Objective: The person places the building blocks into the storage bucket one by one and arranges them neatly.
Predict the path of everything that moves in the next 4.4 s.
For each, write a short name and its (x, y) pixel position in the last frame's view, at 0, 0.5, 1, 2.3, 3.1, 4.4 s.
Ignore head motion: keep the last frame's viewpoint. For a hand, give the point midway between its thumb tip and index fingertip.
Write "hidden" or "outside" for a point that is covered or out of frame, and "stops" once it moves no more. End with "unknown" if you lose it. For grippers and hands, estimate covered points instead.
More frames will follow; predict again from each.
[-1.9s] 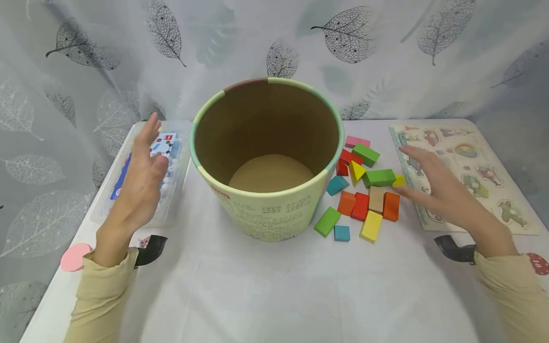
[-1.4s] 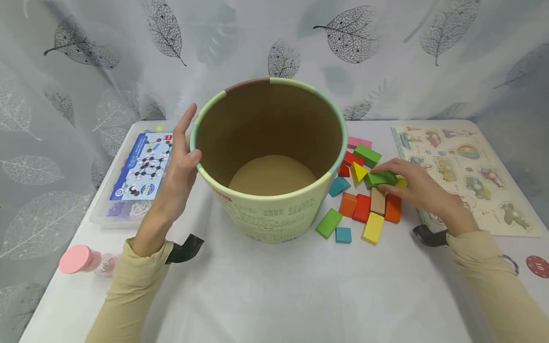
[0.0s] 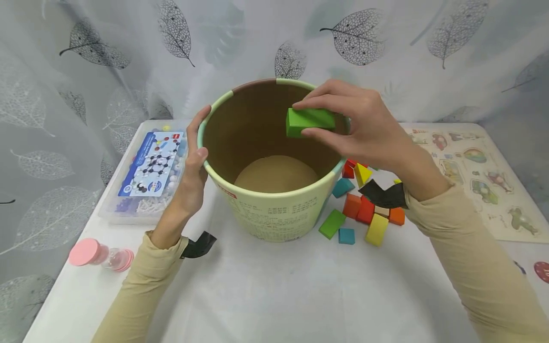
green rectangular block: (311, 122) (299, 155) (244, 183) stops
yellow triangular block: (363, 174) (363, 174) (363, 174) (379, 161) (318, 110) (293, 175)
right hand: (307, 122) (307, 120) (376, 123) (380, 161) (326, 105) (373, 154)

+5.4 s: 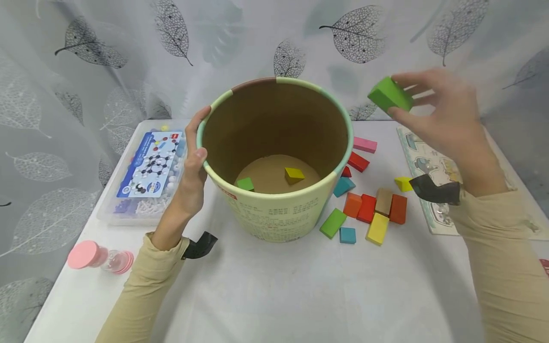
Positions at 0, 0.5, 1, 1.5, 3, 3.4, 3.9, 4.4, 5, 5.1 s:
green rectangular block: (390, 96) (318, 91) (280, 190) stops
small yellow block: (402, 183) (402, 183) (402, 183) (402, 183) (408, 123) (327, 95) (301, 183) stops
right hand: (393, 96) (325, 92) (338, 91) (395, 145) (407, 124) (333, 100) (323, 103) (366, 114) (342, 168) (341, 169)

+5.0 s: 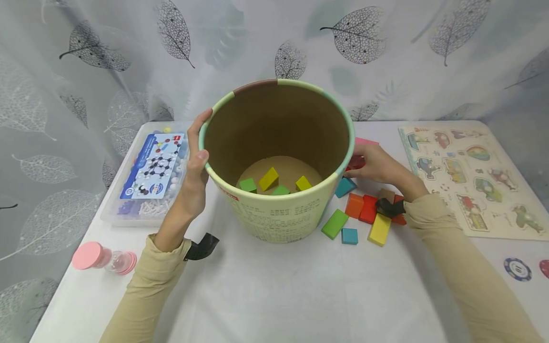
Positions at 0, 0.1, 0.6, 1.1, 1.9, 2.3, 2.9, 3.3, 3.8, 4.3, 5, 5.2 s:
small red triangular block: (347, 173) (347, 172) (359, 147) (349, 100) hidden hidden hidden hidden hidden hidden hidden hidden
teal curved block: (345, 188) (345, 188) (345, 188) (345, 188) (345, 188) (345, 188) (345, 189) (350, 183) (387, 126) (330, 104) (309, 182) (305, 184)
right hand: (344, 169) (343, 170) (361, 147) (357, 98) (347, 107) (371, 146) (342, 188) (352, 184) (390, 131) (340, 108) (333, 115) (347, 120)

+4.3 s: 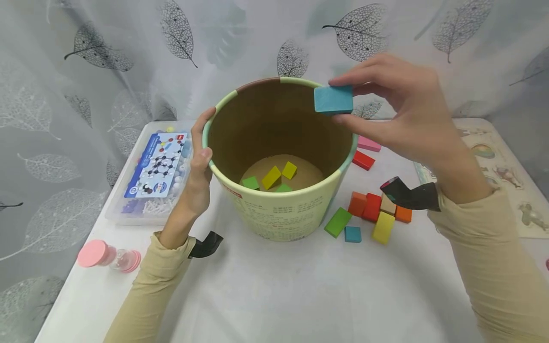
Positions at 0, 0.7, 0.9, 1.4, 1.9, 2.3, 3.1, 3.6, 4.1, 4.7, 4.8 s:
teal curved block: (334, 100) (313, 179) stops
small teal square block: (353, 234) (353, 234) (353, 234) (353, 234) (352, 237) (353, 242) (362, 127) (312, 103) (284, 175) stops
right hand: (343, 104) (337, 112) (350, 117) (376, 180) (353, 244) (352, 248) (367, 135) (316, 107) (338, 100) (364, 135) (363, 147)

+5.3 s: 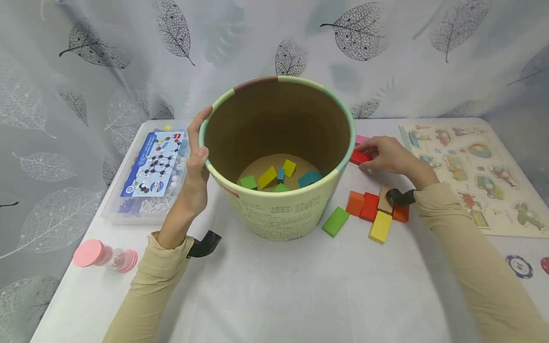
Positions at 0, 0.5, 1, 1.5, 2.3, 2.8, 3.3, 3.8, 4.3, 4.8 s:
red rectangular block: (360, 157) (372, 128) (347, 95) (313, 114) (257, 180) stops
pink rectangular block: (363, 140) (363, 140) (363, 140) (363, 140) (363, 140) (366, 143) (365, 144) (378, 99) (324, 97) (294, 187)
right hand: (361, 159) (374, 130) (355, 99) (323, 113) (369, 102) (368, 140) (364, 141) (381, 97) (331, 98) (327, 103)

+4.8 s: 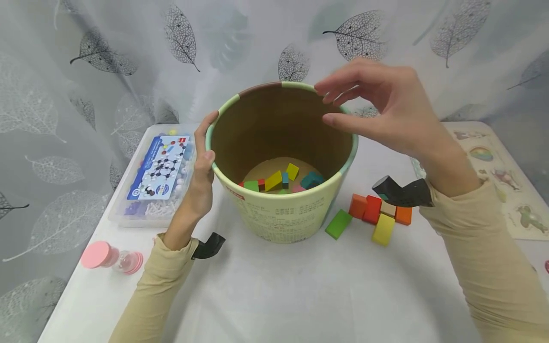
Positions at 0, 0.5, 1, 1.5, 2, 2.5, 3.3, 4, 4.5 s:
orange triangular block: (358, 206) (358, 206) (358, 206) (355, 204) (353, 191) (369, 158) (311, 101) (296, 164) (296, 164)
right hand: (329, 107) (382, 148) (373, 203) (357, 207) (357, 192) (376, 160) (324, 104) (331, 131) (365, 218)

